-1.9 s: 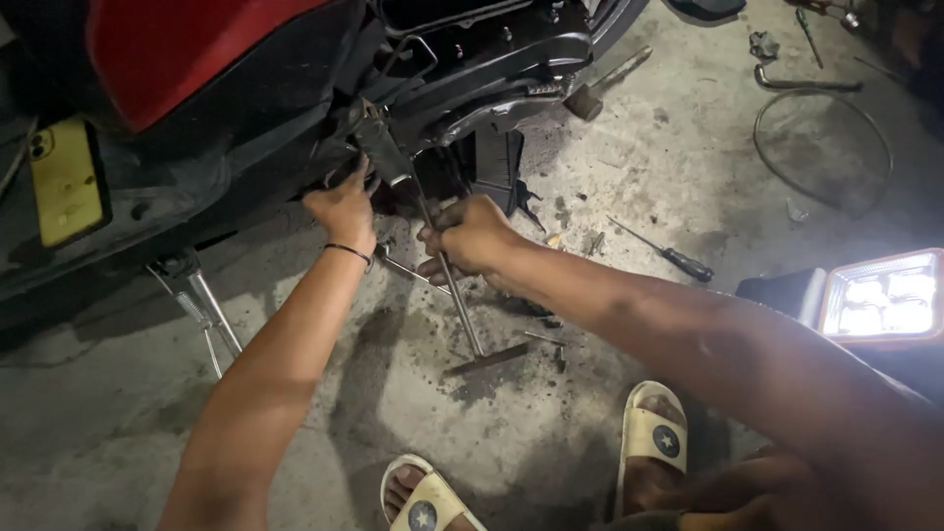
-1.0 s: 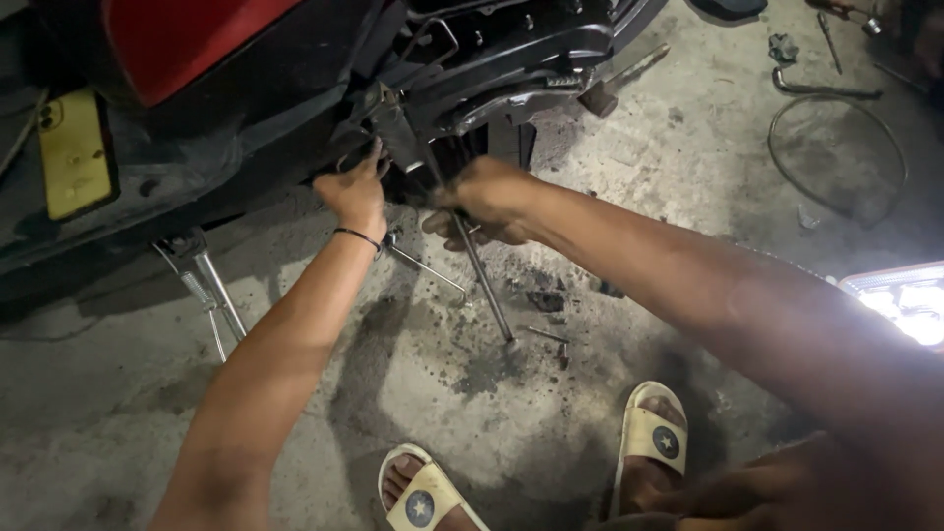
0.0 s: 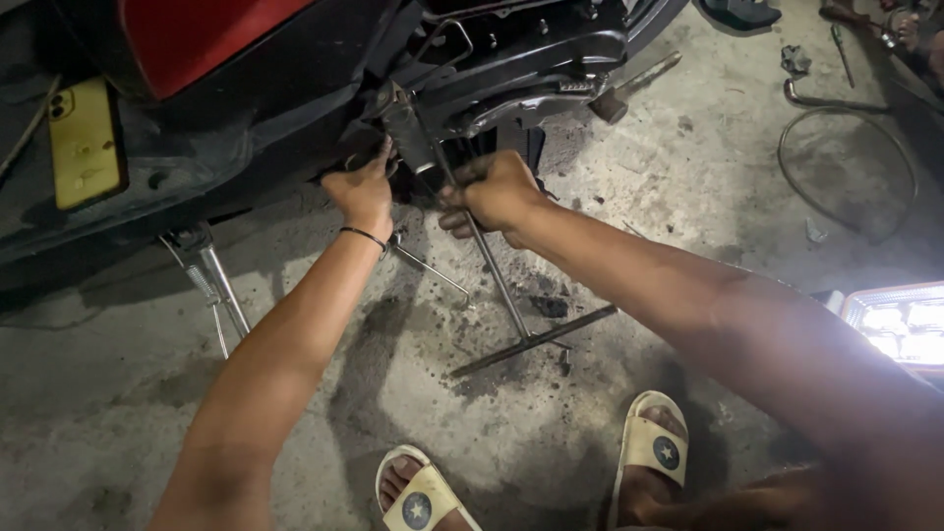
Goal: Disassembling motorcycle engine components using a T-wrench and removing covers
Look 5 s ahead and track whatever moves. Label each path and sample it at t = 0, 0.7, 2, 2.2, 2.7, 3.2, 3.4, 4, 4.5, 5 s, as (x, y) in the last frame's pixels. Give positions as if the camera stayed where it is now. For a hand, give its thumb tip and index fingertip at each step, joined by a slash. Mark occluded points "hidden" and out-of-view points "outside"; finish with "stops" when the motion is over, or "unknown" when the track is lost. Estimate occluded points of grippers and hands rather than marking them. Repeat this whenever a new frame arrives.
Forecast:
metal T-handle wrench: (482, 248) (487, 241) (579, 249) (628, 277) (634, 293) (670, 295) (669, 285) (671, 259) (692, 263) (718, 262)
black triangular plastic cover: (512, 143) (512, 143) (512, 143) (512, 143) (549, 156) (569, 148) (591, 153) (653, 173) (589, 171) (499, 216)
black filter panel with silver mesh: hidden hidden hidden hidden hidden hidden hidden (656, 188) (676, 212) (691, 216)
left hand: (357, 144)/(370, 143) (361, 145)/(371, 145) (397, 153)/(376, 159) (423, 172)/(385, 163) (527, 201)/(508, 191) (533, 194)/(512, 185) (570, 212)/(549, 188) (654, 246)/(609, 211) (557, 234)/(525, 210) (468, 275)/(437, 247)
right hand: (439, 189)/(451, 181) (446, 170)/(446, 171) (532, 199)/(531, 207) (576, 229)/(573, 237) (599, 259)/(600, 263) (648, 260)/(641, 260) (649, 239)/(645, 246) (635, 204)/(640, 229) (689, 203)/(680, 232) (719, 208)/(713, 225)

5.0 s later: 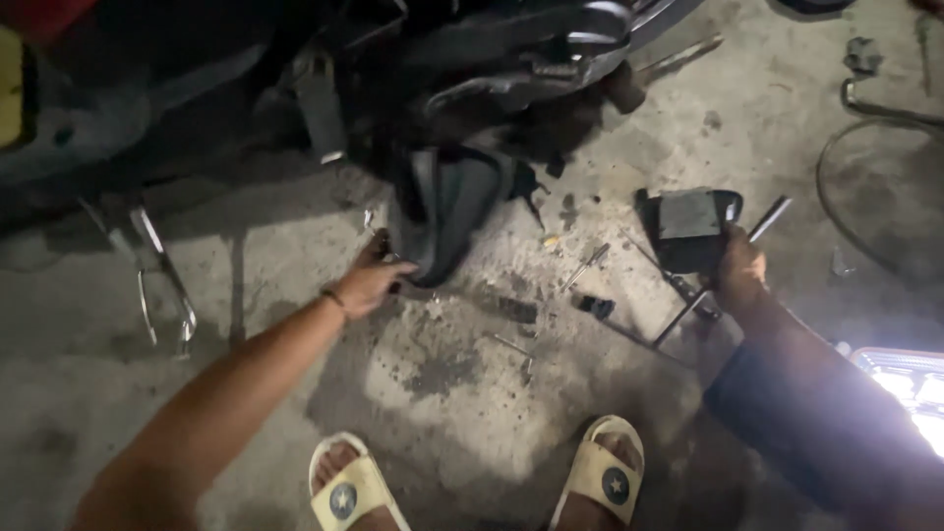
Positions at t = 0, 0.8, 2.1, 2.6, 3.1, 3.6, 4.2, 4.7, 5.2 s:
metal T-handle wrench: (711, 283) (682, 251) (675, 235) (673, 239) (676, 240) (614, 280) (598, 291) (594, 291) (575, 289)
black triangular plastic cover: (447, 209) (328, 257) stops
small dark bolt: (527, 369) (527, 369) (527, 369) (515, 359) (533, 364) (494, 328) (492, 316) (489, 304) (465, 300)
left hand: (426, 264)/(402, 228) (329, 302)/(309, 303) (538, 381)/(520, 351) (522, 356)/(520, 350) (538, 374)/(536, 357) (520, 326)/(514, 318) (534, 339)/(538, 325) (516, 314)/(514, 298) (481, 298)/(476, 283)
right hand: (723, 223)/(714, 241) (670, 217)/(704, 217) (666, 235)/(672, 229) (659, 242)/(671, 229) (658, 242)/(675, 232) (606, 278)/(603, 267) (582, 292)/(576, 279) (585, 295)/(579, 279) (553, 297)/(554, 287)

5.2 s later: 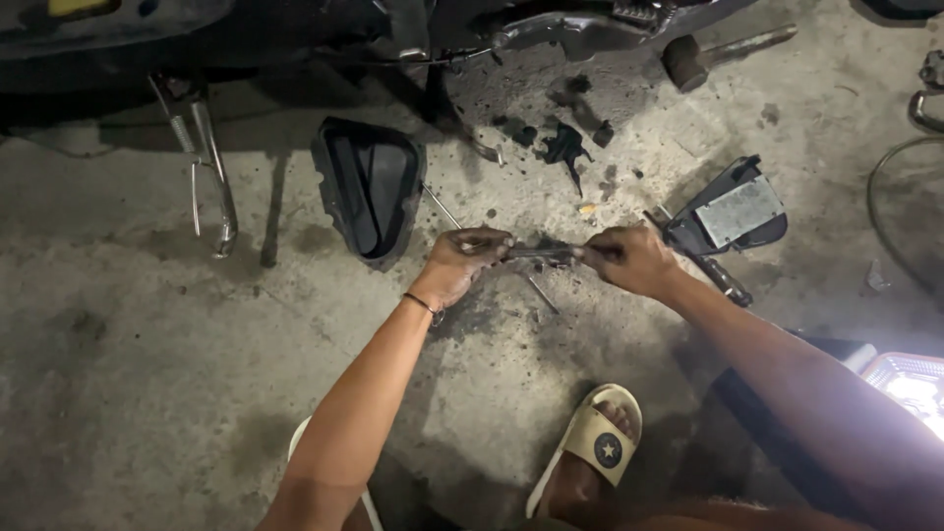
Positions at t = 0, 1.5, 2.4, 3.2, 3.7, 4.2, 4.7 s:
metal T-handle wrench: (605, 254) (624, 259) (627, 260) (606, 248) (602, 246) (505, 246) (460, 203)
small dark bolt: (494, 248) hidden (521, 246) (501, 242) (493, 240) hidden hidden
left hand: (511, 247)/(507, 232) (536, 317)/(537, 317) (531, 251)/(523, 247) (504, 241)/(508, 237) (491, 245)/(503, 240) (429, 170)/(418, 167) (415, 67)/(400, 70)
right hand: (582, 258)/(584, 249) (603, 263)/(616, 264) (611, 258)/(623, 262) (589, 251)/(598, 252) (574, 252)/(580, 252) (489, 234)/(489, 248) (445, 152)/(433, 178)

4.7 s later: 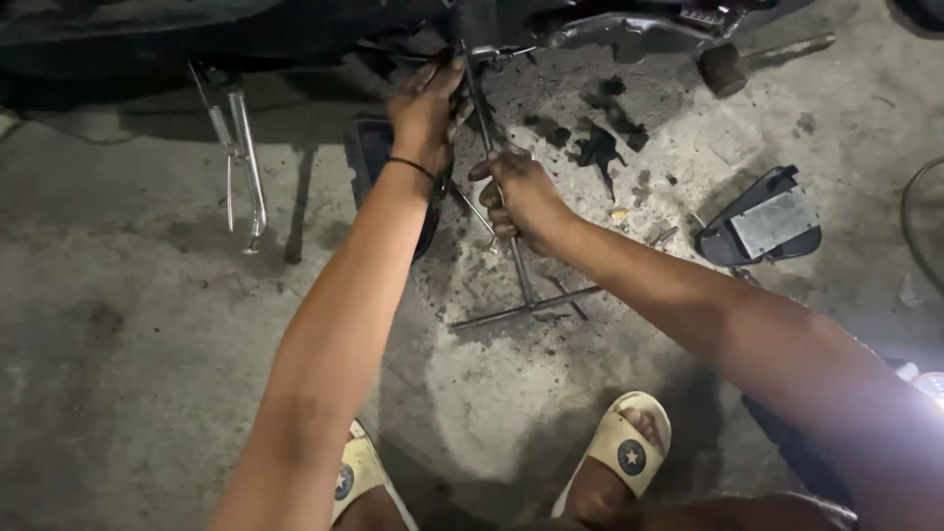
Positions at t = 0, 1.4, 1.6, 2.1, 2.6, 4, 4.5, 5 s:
metal T-handle wrench: (504, 204) (451, 203) (445, 194) (449, 199) (487, 190) (671, 260) (667, 260) (674, 228)
left hand: (462, 61)/(441, 63) (485, 92)/(477, 72) (499, 86)/(454, 88) (494, 106)/(480, 100) (479, 87)/(465, 93) (605, 224)/(593, 186) (607, 262)/(604, 228) (636, 376)/(627, 294)
right hand: (492, 150)/(478, 177) (454, 145)/(465, 152) (441, 161)/(463, 154) (438, 152)/(450, 155) (432, 150)/(431, 160) (601, 297)/(615, 268) (703, 281)/(747, 267) (714, 282)/(759, 266)

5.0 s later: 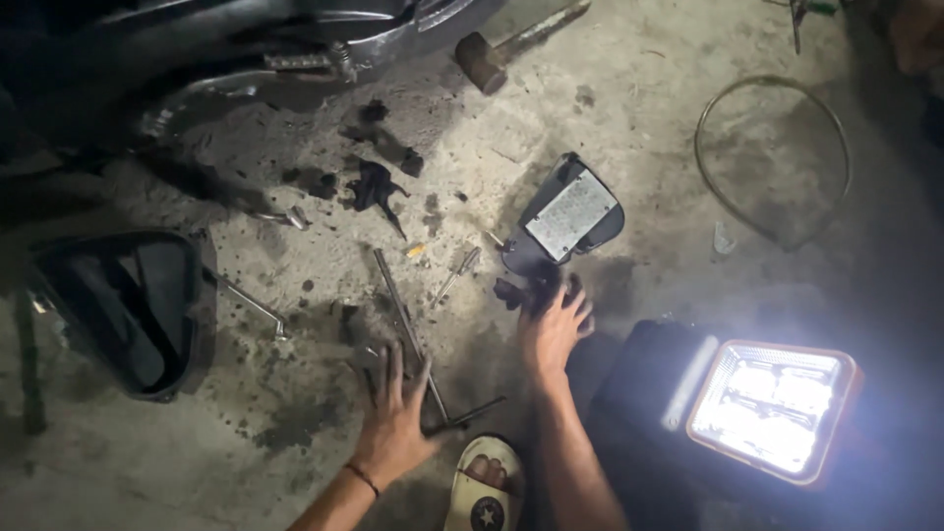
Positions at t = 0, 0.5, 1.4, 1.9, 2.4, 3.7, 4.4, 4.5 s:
left hand: (467, 436)/(428, 353) (430, 435)/(405, 358) (358, 419)/(324, 354) (356, 497)/(307, 409) (349, 499)/(288, 428) outside/(258, 427) outside/(306, 413) outside/(306, 409)
right hand: (527, 300)/(563, 272) (537, 330)/(597, 317) (393, 391)/(400, 314) (322, 400)/(342, 324) (347, 387)/(330, 319) (443, 424)/(462, 365) (479, 426)/(493, 380) (487, 414)/(508, 373)

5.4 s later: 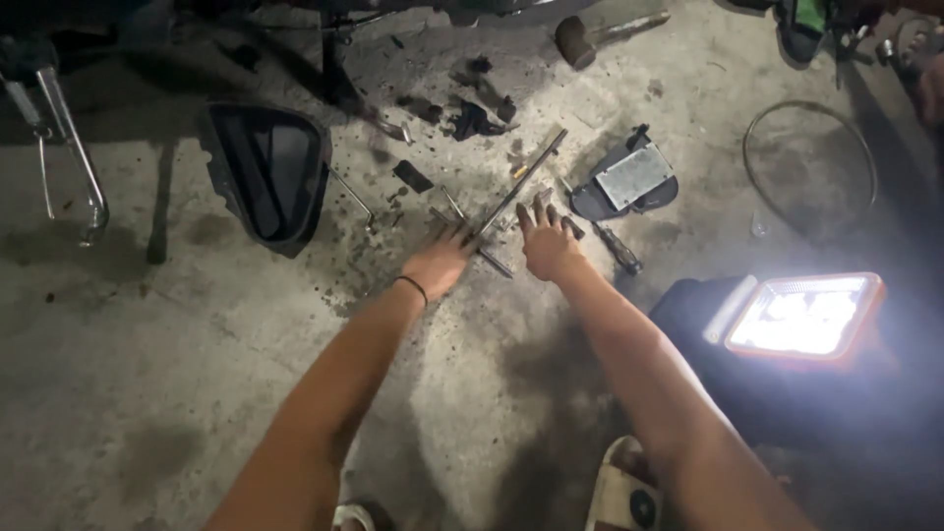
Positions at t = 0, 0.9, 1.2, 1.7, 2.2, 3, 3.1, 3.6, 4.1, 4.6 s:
metal T-handle wrench: (519, 186) (519, 186) (512, 202) (522, 208) (525, 213) (508, 203) (504, 204) (501, 206) (501, 197) (496, 198)
left hand: (462, 260)/(477, 242) (476, 254)/(484, 246) (478, 260)/(484, 256) (499, 275)/(506, 262) (521, 261)/(504, 249) (513, 263)/(499, 267) (513, 265)/(500, 263) (512, 256)/(504, 265) (517, 242)/(507, 245) (518, 249)/(511, 236)
right hand: (527, 250)/(524, 206) (511, 239)/(514, 216) (509, 217)/(513, 214) (501, 224)/(501, 228) (506, 232)/(505, 229) (497, 225)/(498, 225) (496, 225)/(496, 226) (495, 224)/(495, 221) (495, 213)/(497, 204) (493, 210)/(493, 205)

